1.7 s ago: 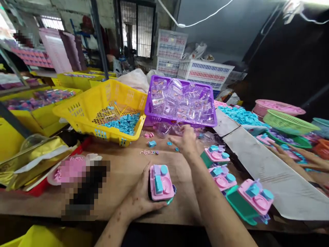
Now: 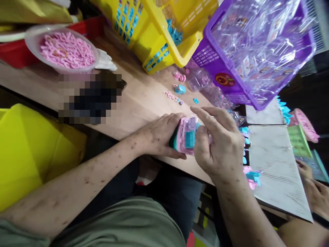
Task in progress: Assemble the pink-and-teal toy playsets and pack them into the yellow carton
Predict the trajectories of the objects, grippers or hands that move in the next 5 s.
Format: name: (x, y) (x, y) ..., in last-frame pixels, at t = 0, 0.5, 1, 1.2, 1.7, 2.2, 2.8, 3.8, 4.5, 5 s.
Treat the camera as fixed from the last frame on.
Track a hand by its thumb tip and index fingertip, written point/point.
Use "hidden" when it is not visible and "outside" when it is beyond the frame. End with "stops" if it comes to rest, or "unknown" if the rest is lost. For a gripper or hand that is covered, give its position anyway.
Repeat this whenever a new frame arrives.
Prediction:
pink-and-teal toy playset: (185, 136) (183, 136) (183, 137) (184, 138) (184, 136) (172, 121) (154, 96) stops
pink-and-teal toy playset: (245, 156) (245, 156) (245, 156) (245, 156) (245, 156) (228, 149) (186, 146) (188, 147) (190, 144) (192, 144)
clear plastic lid: (198, 134) (192, 134) (193, 134) (193, 136) (192, 135) (178, 113) (160, 83) stops
clear plastic lid: hidden hidden hidden hidden hidden hidden hidden (217, 100) (204, 132) (205, 141)
right hand: (200, 128)/(188, 109) (193, 128)/(181, 110) (191, 131)/(181, 115) (191, 130)/(180, 117) (191, 132)/(183, 116) (231, 140)/(243, 127) (228, 141)/(231, 125) (236, 95)/(228, 89) (212, 133)/(208, 110) (201, 135)/(198, 118)

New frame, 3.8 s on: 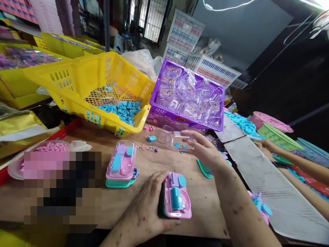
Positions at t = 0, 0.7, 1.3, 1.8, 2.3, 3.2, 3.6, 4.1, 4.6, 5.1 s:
pink-and-teal toy playset: (176, 196) (176, 194) (175, 194) (175, 195) (177, 195) (177, 192) (150, 167) (141, 163) stops
pink-and-teal toy playset: (260, 207) (260, 207) (260, 207) (260, 207) (260, 207) (260, 207) (260, 207) (229, 211) (193, 200) (186, 189)
clear plastic lid: (180, 141) (177, 179) (177, 191) (175, 193) (173, 193) (178, 191) (151, 162) (142, 155) stops
clear plastic lid: hidden hidden hidden hidden hidden hidden hidden (171, 139) (164, 138) (178, 146)
left hand: (175, 224)/(169, 174) (181, 227)/(169, 171) (180, 222)/(170, 174) (181, 223)/(170, 176) (179, 217)/(170, 177) (180, 222)/(170, 175) (160, 202)/(171, 184) (192, 230)/(199, 195) (205, 237)/(181, 174) (194, 220)/(179, 168)
right hand: (185, 138)/(180, 133) (176, 182)/(167, 160) (168, 188)/(160, 172) (171, 191)/(156, 173) (170, 195)/(158, 179) (174, 196)/(168, 170) (157, 175)/(157, 153) (226, 210)/(226, 189) (162, 144)/(160, 131) (170, 152)/(176, 139)

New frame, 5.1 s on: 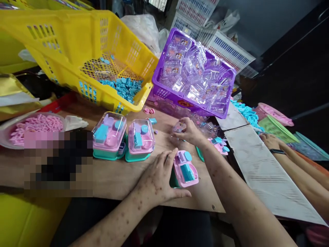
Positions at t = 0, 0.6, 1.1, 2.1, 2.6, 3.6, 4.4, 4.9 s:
clear plastic lid: (179, 130) (205, 163) (206, 220) outside (222, 188) (193, 168) (190, 168) (191, 167)
left hand: (188, 196)/(179, 150) (185, 193)/(176, 153) (185, 193)/(178, 155) outside (187, 200)/(166, 152) (184, 190)/(178, 155) (184, 193)/(177, 155) (179, 166)/(177, 155)
right hand: (170, 135)/(177, 124) (190, 185)/(185, 151) (198, 147)/(194, 147) (218, 243)/(202, 219) (212, 206)/(212, 161) (187, 170)/(175, 152) (189, 170)/(182, 151) (199, 162)/(189, 146)

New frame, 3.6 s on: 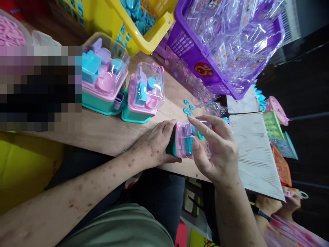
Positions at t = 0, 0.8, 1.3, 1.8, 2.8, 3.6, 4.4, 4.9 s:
pink-and-teal toy playset: (184, 140) (183, 139) (184, 141) (176, 123) (170, 115) stops
pink-and-teal toy playset: (211, 131) (211, 131) (211, 131) (211, 131) (194, 153) (193, 151) (194, 153) (195, 154)
clear plastic lid: (199, 139) (194, 139) (192, 139) (184, 116) (180, 107) stops
clear plastic lid: hidden hidden hidden hidden (212, 107) (211, 149) (218, 160) (217, 159)
left hand: (179, 158)/(183, 124) (178, 161)/(181, 125) (182, 135)/(180, 125) (185, 141)/(198, 126) (176, 163)/(198, 133) (184, 169)/(196, 133) (190, 173)/(199, 137) (188, 171)/(197, 139)
right hand: (193, 140)/(187, 117) (196, 140)/(192, 120) (209, 134)/(199, 116) (205, 102)/(181, 97) (204, 99)/(205, 105) (223, 135)/(210, 127) (207, 159)/(211, 137) (212, 158)/(213, 137)

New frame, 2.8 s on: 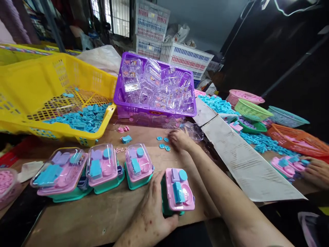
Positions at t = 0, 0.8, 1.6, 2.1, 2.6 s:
clear plastic lid: (176, 136) (176, 185) (177, 197) (180, 195) (179, 193)
left hand: (170, 212)/(166, 170) (180, 216)/(167, 170) (184, 220)/(171, 173) (183, 218)/(170, 175) (185, 220)/(171, 176)
right hand: (165, 134)/(171, 136) (172, 169)/(169, 162) (176, 198)/(160, 178) (180, 194)/(166, 175) (179, 195)/(163, 177)

